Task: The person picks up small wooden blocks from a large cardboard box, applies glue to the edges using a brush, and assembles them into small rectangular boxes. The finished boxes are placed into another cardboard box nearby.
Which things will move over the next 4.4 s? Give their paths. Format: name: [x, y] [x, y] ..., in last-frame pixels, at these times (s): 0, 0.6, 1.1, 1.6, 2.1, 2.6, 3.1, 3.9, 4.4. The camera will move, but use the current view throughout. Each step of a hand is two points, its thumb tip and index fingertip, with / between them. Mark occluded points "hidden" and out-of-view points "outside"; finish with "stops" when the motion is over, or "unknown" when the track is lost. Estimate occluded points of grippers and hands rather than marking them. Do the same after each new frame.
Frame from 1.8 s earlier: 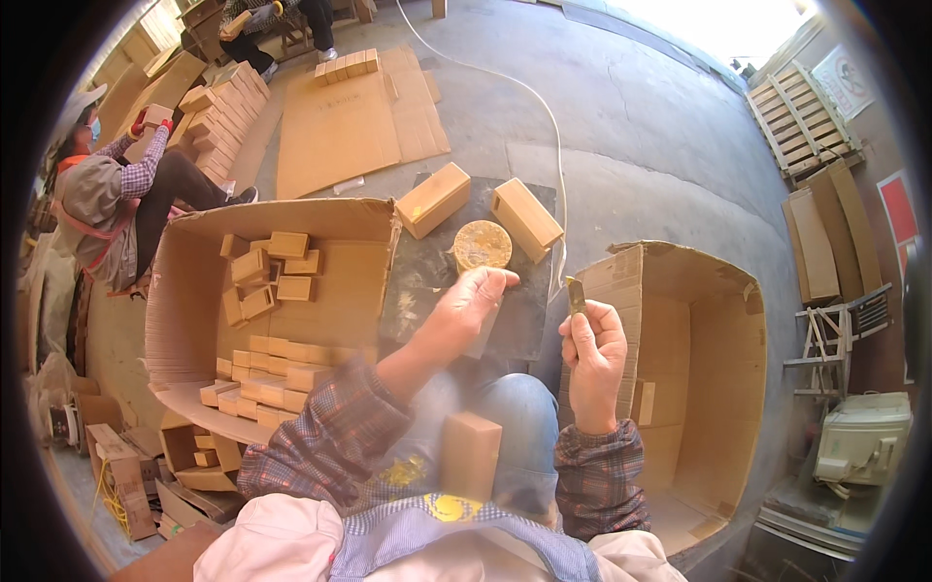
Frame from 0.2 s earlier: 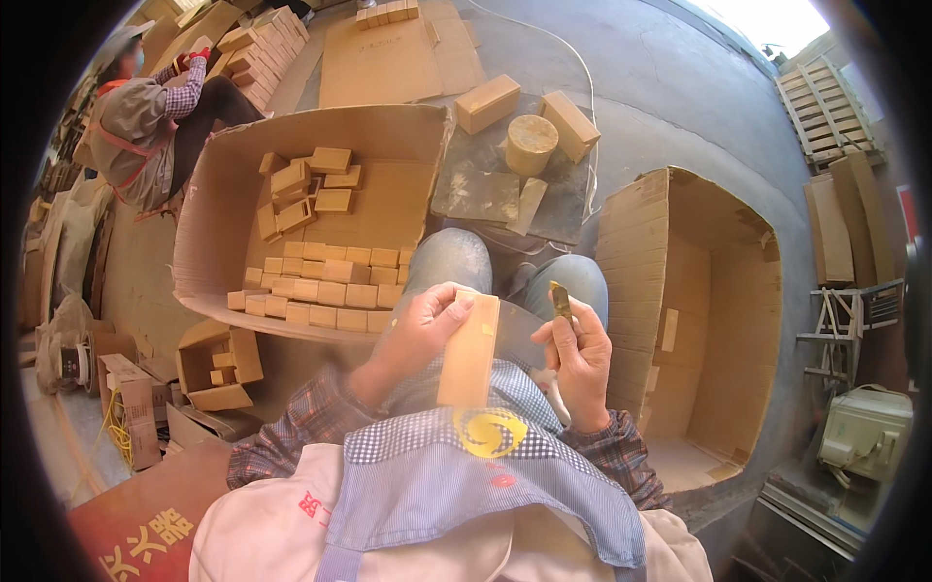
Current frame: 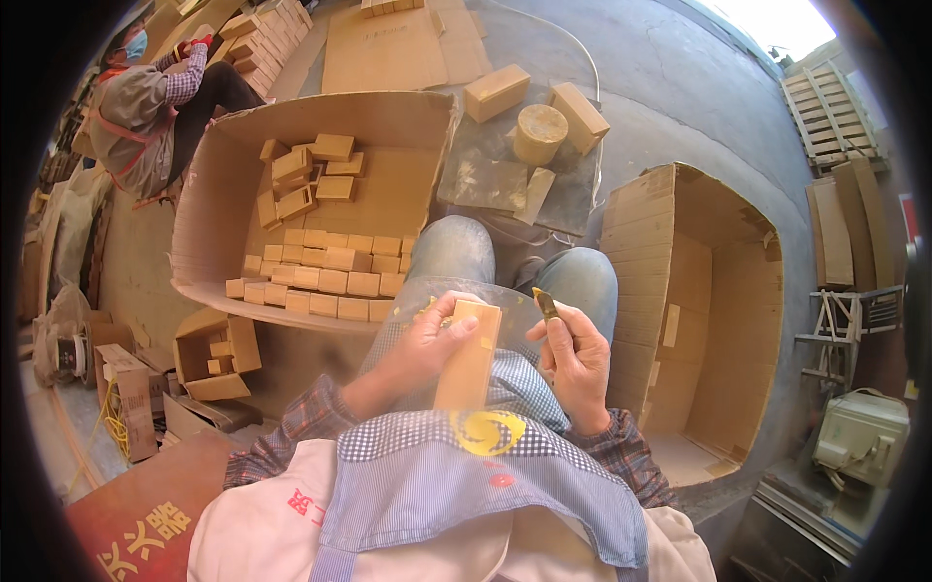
green-handled putty knife: [548, 310] [561, 345] [522, 354] [515, 350] [514, 364] [511, 370] [511, 371] [514, 368] [513, 376]
left hand: [472, 319]/[482, 313] [457, 302]/[456, 306] [453, 305]/[452, 306] stops
right hand: [550, 322]/[540, 302] [536, 341]/[530, 323] [504, 356]/[494, 343] [498, 355]/[488, 342] [495, 365]/[489, 353] [494, 371]/[489, 362] [496, 373]/[490, 364] [494, 366]/[487, 355] [494, 380]/[485, 368]

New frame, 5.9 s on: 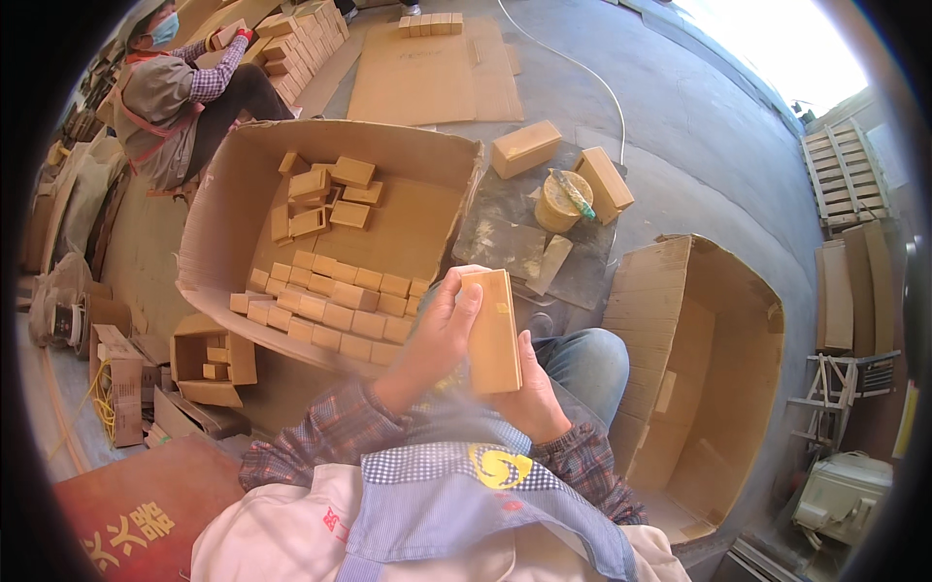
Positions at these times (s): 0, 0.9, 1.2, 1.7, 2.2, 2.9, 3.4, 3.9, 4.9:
small rectangular wooden box: [491, 332] [497, 348] [491, 347] [491, 346] [482, 370] [460, 302] [461, 305] [527, 303] [475, 326]
green-handled putty knife: [572, 195] [572, 195] [572, 195] [572, 195] [572, 195] [576, 187] [509, 322] [445, 158] [520, 365]
left hand: [475, 284]/[490, 276] [486, 327]/[482, 323] [451, 337]/[444, 331] [439, 365]/[434, 350] [464, 354]/[472, 353] [439, 299]/[448, 296] [437, 297]/[451, 299] [477, 333]/[477, 305] [454, 327]/[459, 312]
right hand: [525, 334]/[479, 334] [525, 342]/[491, 343] [519, 342]/[487, 349] [524, 342]/[495, 348] [491, 335]/[499, 352] [580, 201]/[594, 197] [513, 332]/[509, 319] [458, 184]/[461, 153] [515, 369]/[513, 353]

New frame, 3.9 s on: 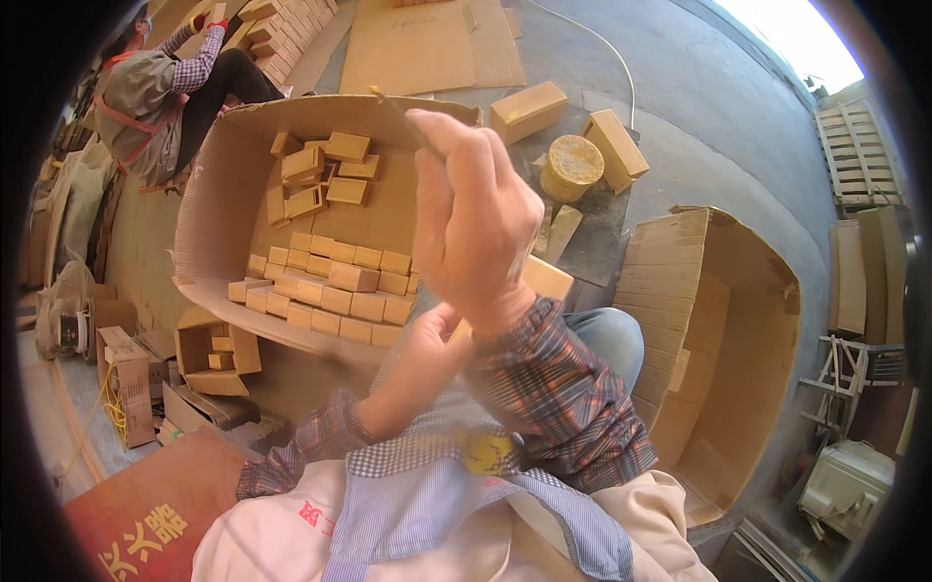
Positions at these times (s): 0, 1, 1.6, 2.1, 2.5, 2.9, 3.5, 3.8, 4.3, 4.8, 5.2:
small rectangular wooden box: [533, 285] [475, 311] [480, 317] [482, 318] [484, 316] [486, 318] [483, 313] [483, 314] [489, 319] stops
green-handled putty knife: [415, 128] [523, 363] [522, 349] [521, 359] [518, 383] [546, 379] [535, 359] [525, 372] [535, 381] [532, 367] [523, 380]
left hand: [477, 320]/[478, 287] [451, 315]/[458, 295] [454, 318]/[465, 302] [458, 320]/[463, 301] [461, 318]/[466, 298] [461, 319]/[469, 300] [464, 319]/[463, 290] [465, 321]/[463, 291] [463, 318]/[475, 305] stops
right hand: [442, 158]/[441, 121] [520, 360]/[517, 343] [527, 358]/[524, 344] [528, 365]/[525, 351] [521, 383]/[516, 372] [532, 370]/[526, 356] [538, 363]/[534, 349] [531, 376]/[526, 363] [524, 378]/[517, 362] [528, 372]/[529, 358] [524, 381]/[520, 370]

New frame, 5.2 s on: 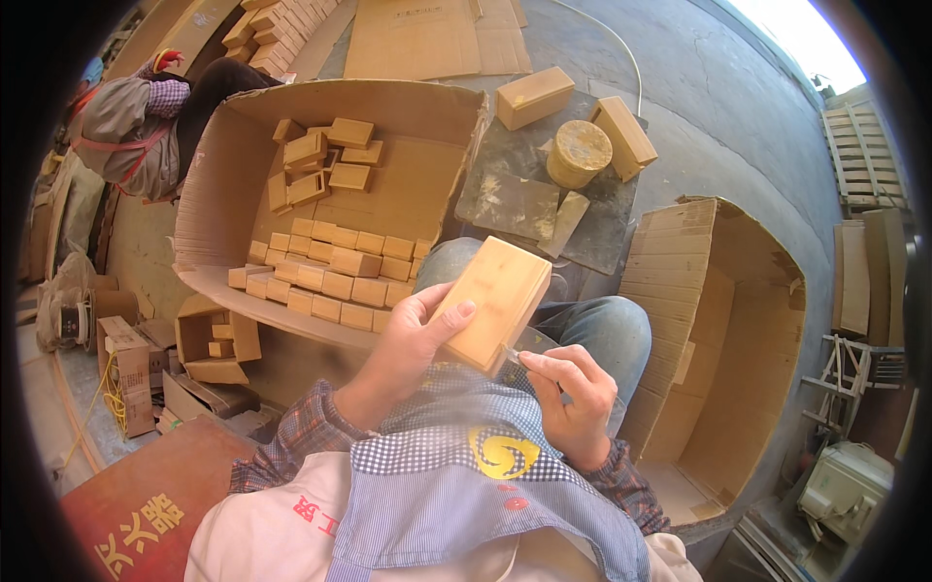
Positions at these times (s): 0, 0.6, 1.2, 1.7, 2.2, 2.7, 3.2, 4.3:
small rectangular wooden box: [494, 306] [492, 299] [488, 293] [490, 296] [492, 297] [492, 298] [492, 295] [445, 264]
green-handled putty knife: [530, 365] [541, 358] [538, 385] [533, 386] [539, 378] [537, 386] [536, 379] [592, 144]
left hand: [469, 303]/[478, 288] [471, 301]/[471, 275] [467, 296]/[468, 272] [464, 296]/[474, 282] [462, 293]/[475, 285] [461, 295]/[475, 287] [456, 289]/[473, 283] [429, 274]/[420, 255]
right hand: [530, 368]/[526, 356] [539, 360]/[536, 345] [524, 383]/[520, 369] [521, 375]/[517, 362] [517, 377]/[517, 362] [515, 375]/[511, 367] [523, 362]/[510, 359] [566, 215]/[595, 207]

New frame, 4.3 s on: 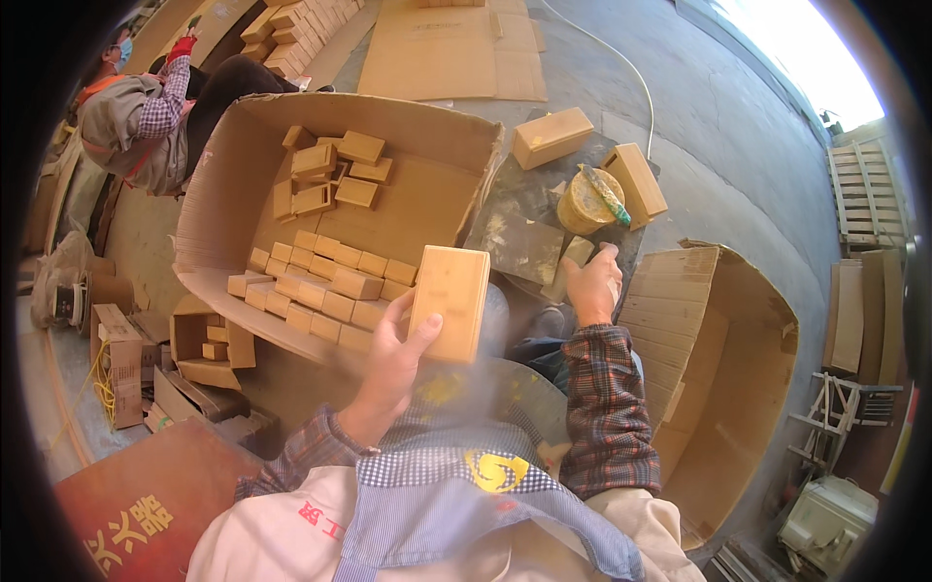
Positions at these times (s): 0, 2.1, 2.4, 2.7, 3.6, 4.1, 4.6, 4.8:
wide gray sanding sponge: [523, 247] [499, 347] [507, 329] [505, 342] [499, 370] [508, 335] [494, 395] [506, 412]
narrow sanding strip: [569, 265] [589, 275] stops
right hand: [571, 257]/[600, 251] [474, 345]/[479, 346] [478, 329]/[483, 336] [479, 339]/[485, 346] [473, 368]/[479, 376] [477, 348]/[480, 347] [468, 399]/[470, 398] [510, 398]/[495, 382]

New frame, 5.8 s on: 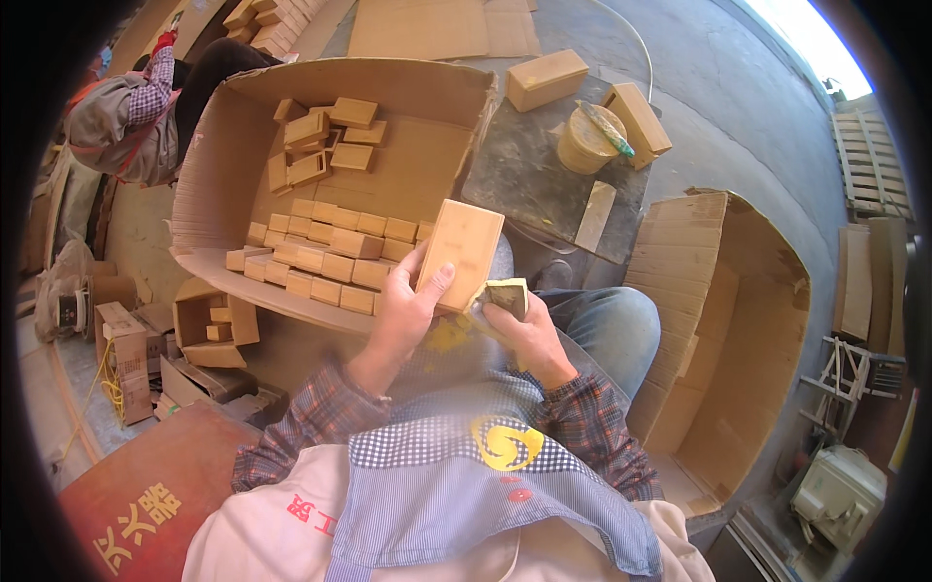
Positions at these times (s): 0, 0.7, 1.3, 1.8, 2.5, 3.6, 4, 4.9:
small rectangular wooden box: [460, 255] [464, 260] [463, 258] [463, 256] [463, 261] [458, 250] [479, 272] [457, 290]
wide gray sanding sponge: [504, 300] [510, 273] [563, 287] [509, 324] [516, 268] [551, 197] stops
left hand: [451, 264]/[444, 240] [451, 270]/[441, 242] [450, 267]/[443, 243] [451, 265]/[446, 241] [454, 274]/[437, 240] [400, 255]/[442, 254] [455, 298]/[445, 246] [414, 295]/[436, 287]
right hand: [489, 304]/[482, 296] [493, 275]/[481, 270] [549, 293]/[554, 288] [500, 303]/[505, 294] [493, 277]/[494, 284] [522, 222]/[544, 181] [552, 250]/[539, 223] [603, 211]/[629, 206]

